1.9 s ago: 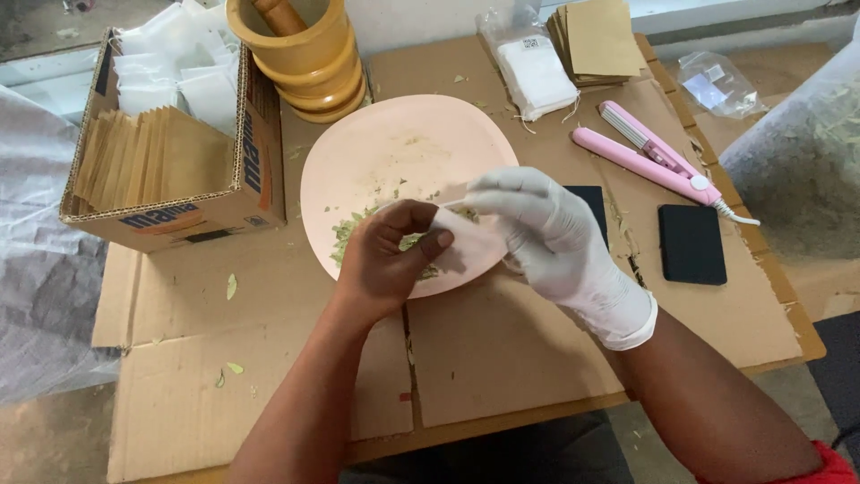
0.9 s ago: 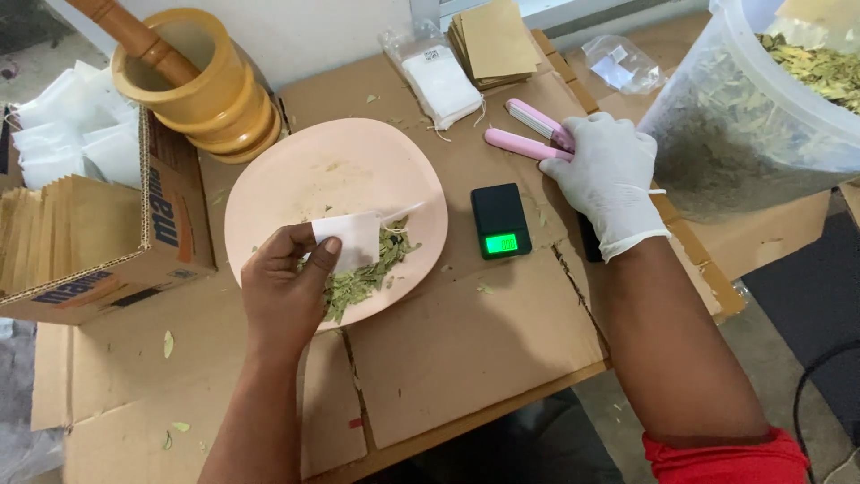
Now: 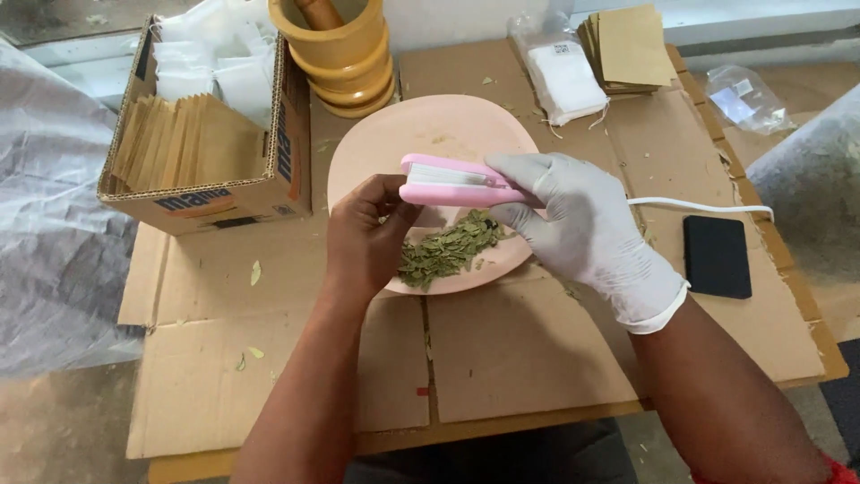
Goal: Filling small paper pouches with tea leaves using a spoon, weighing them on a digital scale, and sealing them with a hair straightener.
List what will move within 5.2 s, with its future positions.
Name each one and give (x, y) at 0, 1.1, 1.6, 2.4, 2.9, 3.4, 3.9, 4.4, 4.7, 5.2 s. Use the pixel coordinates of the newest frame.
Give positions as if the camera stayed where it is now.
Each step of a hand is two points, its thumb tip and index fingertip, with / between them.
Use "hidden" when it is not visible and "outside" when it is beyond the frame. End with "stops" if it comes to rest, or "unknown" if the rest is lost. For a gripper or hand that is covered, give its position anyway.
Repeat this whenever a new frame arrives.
white tea bag pouch with string: (433, 214) (444, 216) (444, 216) (447, 218) stops
pink hair straightener: (486, 186) (488, 187) (488, 188) (490, 190) (491, 191) (493, 189) (494, 191) (489, 198) stops
left hand: (422, 199)/(423, 191) (424, 199)/(426, 194) (423, 199)/(426, 194) (426, 199)/(426, 198) (427, 198)/(430, 199) (430, 202)/(430, 199) (436, 210)/(424, 170) (436, 212)/(426, 180) stops
right hand: (488, 209)/(478, 167) (489, 207)/(484, 168) (490, 207)/(481, 171) (491, 210)/(486, 175) (494, 208)/(487, 179) (494, 207)/(486, 181) (492, 209)/(484, 183) (484, 212)/(475, 182) (488, 221)/(483, 177) (487, 217)/(481, 186)

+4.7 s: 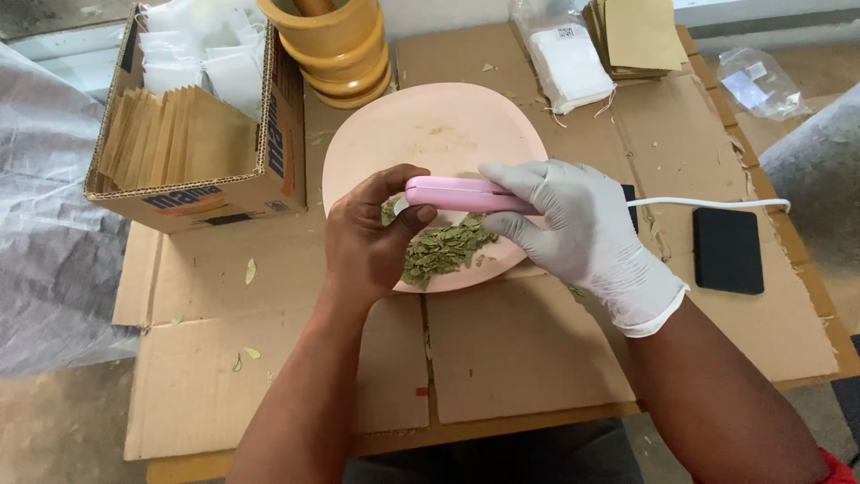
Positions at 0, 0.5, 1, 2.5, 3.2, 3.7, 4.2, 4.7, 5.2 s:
right hand: (486, 217)/(481, 170) (485, 213)/(479, 180) (486, 214)/(482, 185) (493, 216)/(489, 190) stops

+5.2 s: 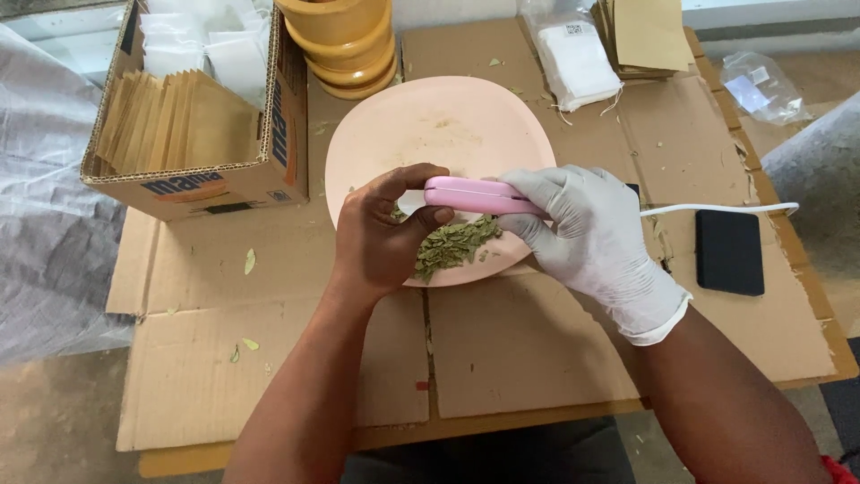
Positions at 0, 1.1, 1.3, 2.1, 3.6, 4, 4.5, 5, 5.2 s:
white tea bag pouch with string: (460, 215) (461, 215) (461, 214) (462, 214) (434, 180) stops
pink hair straightener: (500, 198) (499, 198) (500, 197) (501, 196) (639, 122) (642, 133) (656, 140) (672, 147) (673, 143)
left hand: (452, 204)/(442, 172) (450, 207)/(442, 174) (451, 208)/(440, 174) (450, 208)/(441, 173) (424, 184)/(419, 152) (422, 183)/(416, 152) (423, 182)/(414, 155) stops
right hand: (503, 209)/(500, 185) (503, 209)/(500, 183) (504, 210)/(500, 183) (502, 210)/(500, 183) (627, 136)/(638, 125) (634, 149)/(654, 146) (645, 152)/(662, 156) (661, 161)/(680, 149) (643, 137)/(681, 98)

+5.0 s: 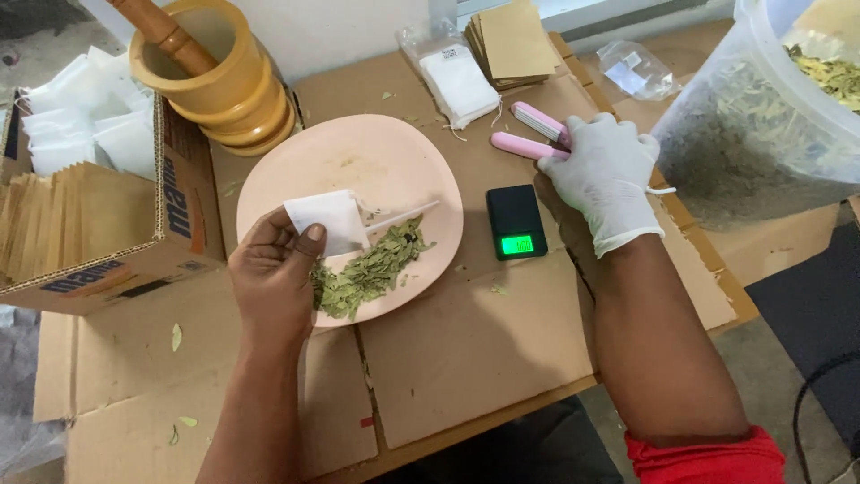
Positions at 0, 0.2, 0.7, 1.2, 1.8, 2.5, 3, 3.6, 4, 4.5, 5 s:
white tea bag pouch with string: (328, 223) (326, 222) (332, 217) (342, 223) (310, 324) (302, 330) (291, 346) (283, 347) stops
white plastic spoon: (380, 225) (380, 225) (380, 225) (380, 225) (380, 225) (358, 236) (368, 234) (367, 287) (362, 266) (343, 283) (332, 275)
left hand: (318, 226)/(307, 205) (319, 226)/(306, 206) (325, 223)/(318, 212) (317, 223)/(312, 210) (293, 318)/(298, 298) (285, 317)/(288, 302) (274, 333)/(279, 323) stops
right hand: (551, 157)/(566, 142) (523, 141)/(549, 100) (367, 241)/(367, 217) (372, 242)/(372, 233) (364, 290)/(352, 273) (387, 249)/(374, 234) (391, 230)/(388, 227) (387, 269)/(381, 272) (393, 255)/(383, 261) (373, 271)/(366, 277) (367, 268)/(352, 269)

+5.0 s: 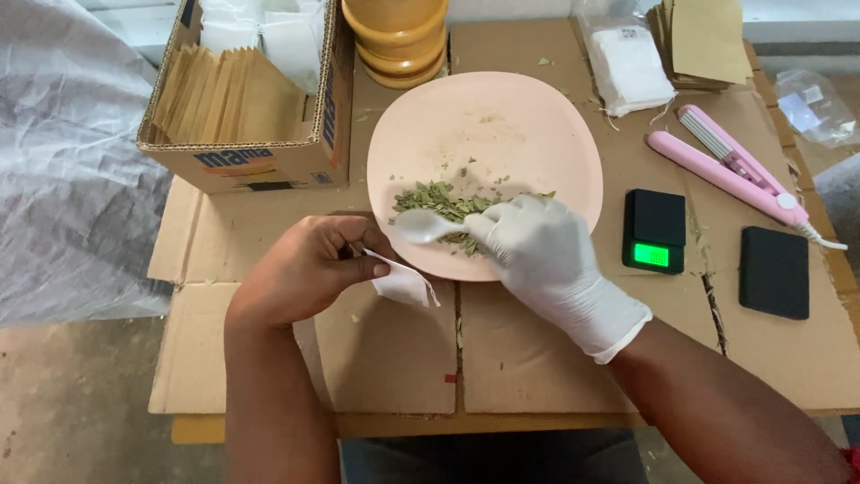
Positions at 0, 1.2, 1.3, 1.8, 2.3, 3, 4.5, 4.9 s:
white tea bag pouch with string: (400, 282) (414, 280) (414, 280) (414, 283) (413, 285) (409, 272) (429, 276) (429, 276)
white plastic spoon: (447, 227) (532, 227) (539, 233) (534, 204) (525, 229) (507, 217) stops
left hand: (396, 265)/(401, 253) (401, 261)/(404, 258) (402, 262)/(404, 258) (403, 260)/(404, 258) (402, 263)/(404, 258) (402, 253)/(407, 239) (406, 204)/(403, 192) (399, 202)/(389, 187)
right hand: (488, 231)/(473, 227) (575, 218)/(561, 213) (571, 220)/(566, 221) (580, 185)/(549, 192) (552, 221)/(546, 215) (537, 212)/(532, 208) (703, 104)/(711, 75) (695, 86)/(695, 77)

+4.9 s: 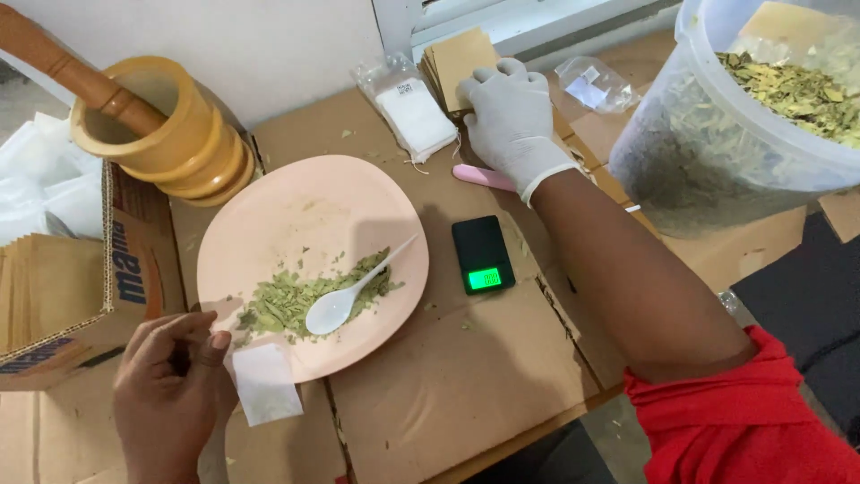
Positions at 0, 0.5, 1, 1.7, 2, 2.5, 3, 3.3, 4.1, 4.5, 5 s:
brown paper envelope: (465, 62) (464, 65) (364, 127) (265, 283) (278, 286) (282, 284) (293, 275) stops
left hand: (222, 332)/(211, 319) (218, 334)/(206, 321) (208, 324)/(191, 305) (227, 283)/(220, 279) (236, 284)/(233, 284) (245, 294)/(243, 258) (298, 280)/(260, 247) (310, 295)/(251, 241) (314, 284)/(265, 243) (304, 287)/(280, 252) (306, 289)/(279, 251)
right hand: (473, 113)/(471, 105) (475, 137)/(486, 110) (391, 134)/(375, 120) (315, 285)/(302, 253) (319, 282)/(307, 251) (319, 278)/(307, 241) (318, 276)/(310, 226) (319, 275)/(320, 217) (314, 274)/(321, 211) (311, 278)/(334, 256) (316, 277)/(328, 261)

